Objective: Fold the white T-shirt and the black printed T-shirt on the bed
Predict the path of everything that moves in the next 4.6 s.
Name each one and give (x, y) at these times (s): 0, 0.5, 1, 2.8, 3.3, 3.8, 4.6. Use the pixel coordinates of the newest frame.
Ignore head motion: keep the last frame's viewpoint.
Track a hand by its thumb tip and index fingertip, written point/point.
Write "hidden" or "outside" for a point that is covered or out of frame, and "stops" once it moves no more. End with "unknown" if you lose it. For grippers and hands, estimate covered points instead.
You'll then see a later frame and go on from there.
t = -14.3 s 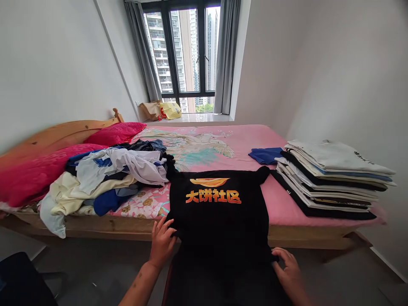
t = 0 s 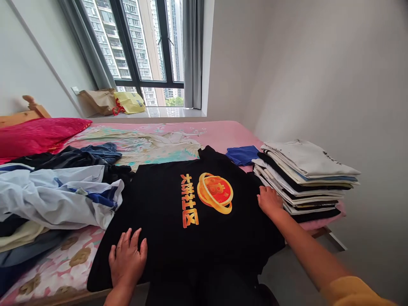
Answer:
black printed T-shirt: (190, 217) (197, 219) (194, 219) (196, 214) (193, 201) (191, 202) (191, 205)
left hand: (142, 239)/(139, 229) (103, 262)/(95, 251) (103, 283)/(105, 277) (83, 261)/(84, 260) (129, 231)/(129, 226) (169, 237)/(168, 222) (113, 239)/(101, 239)
right hand: (257, 195)/(257, 189) (262, 218)/(263, 206) (276, 260)/(271, 247) unknown

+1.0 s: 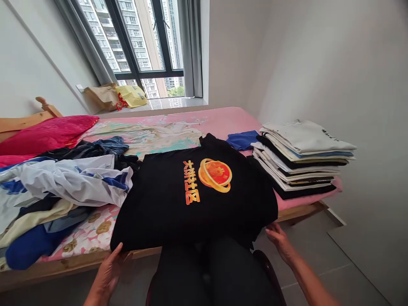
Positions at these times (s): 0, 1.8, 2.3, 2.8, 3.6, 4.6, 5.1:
black printed T-shirt: (194, 197) (196, 193) (192, 181) (191, 183) (192, 186) stops
left hand: (124, 244)/(125, 241) (106, 226)/(107, 225) (139, 206)/(140, 204) (174, 212)/(172, 201) (127, 213)/(119, 214) (127, 224)/(138, 210) unknown

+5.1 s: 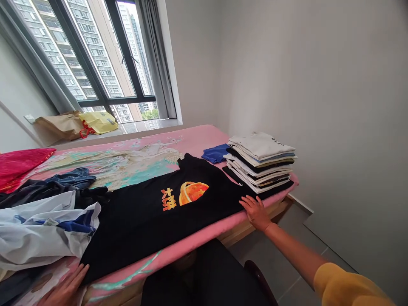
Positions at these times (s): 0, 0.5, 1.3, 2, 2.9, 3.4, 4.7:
black printed T-shirt: (170, 211) (170, 210) (172, 204) (176, 198) (172, 205) stops
right hand: (248, 209)/(238, 202) (241, 210)/(232, 205) (221, 210)/(215, 200) (210, 204)/(205, 195) (216, 222)/(213, 199) (223, 209)/(223, 215) (223, 204)/(214, 199)

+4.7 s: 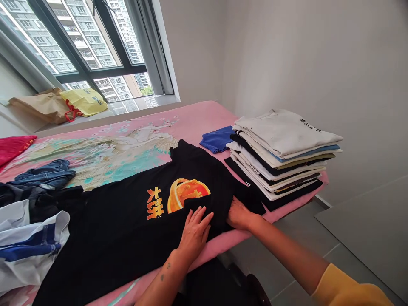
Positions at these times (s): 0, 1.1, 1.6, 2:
left hand: (205, 225)/(214, 212) (192, 207)/(195, 196) (186, 202)/(188, 194) (185, 200)/(184, 198)
right hand: (221, 216)/(210, 207) (229, 216)/(223, 199) (241, 205)/(236, 201) (228, 194)/(236, 200)

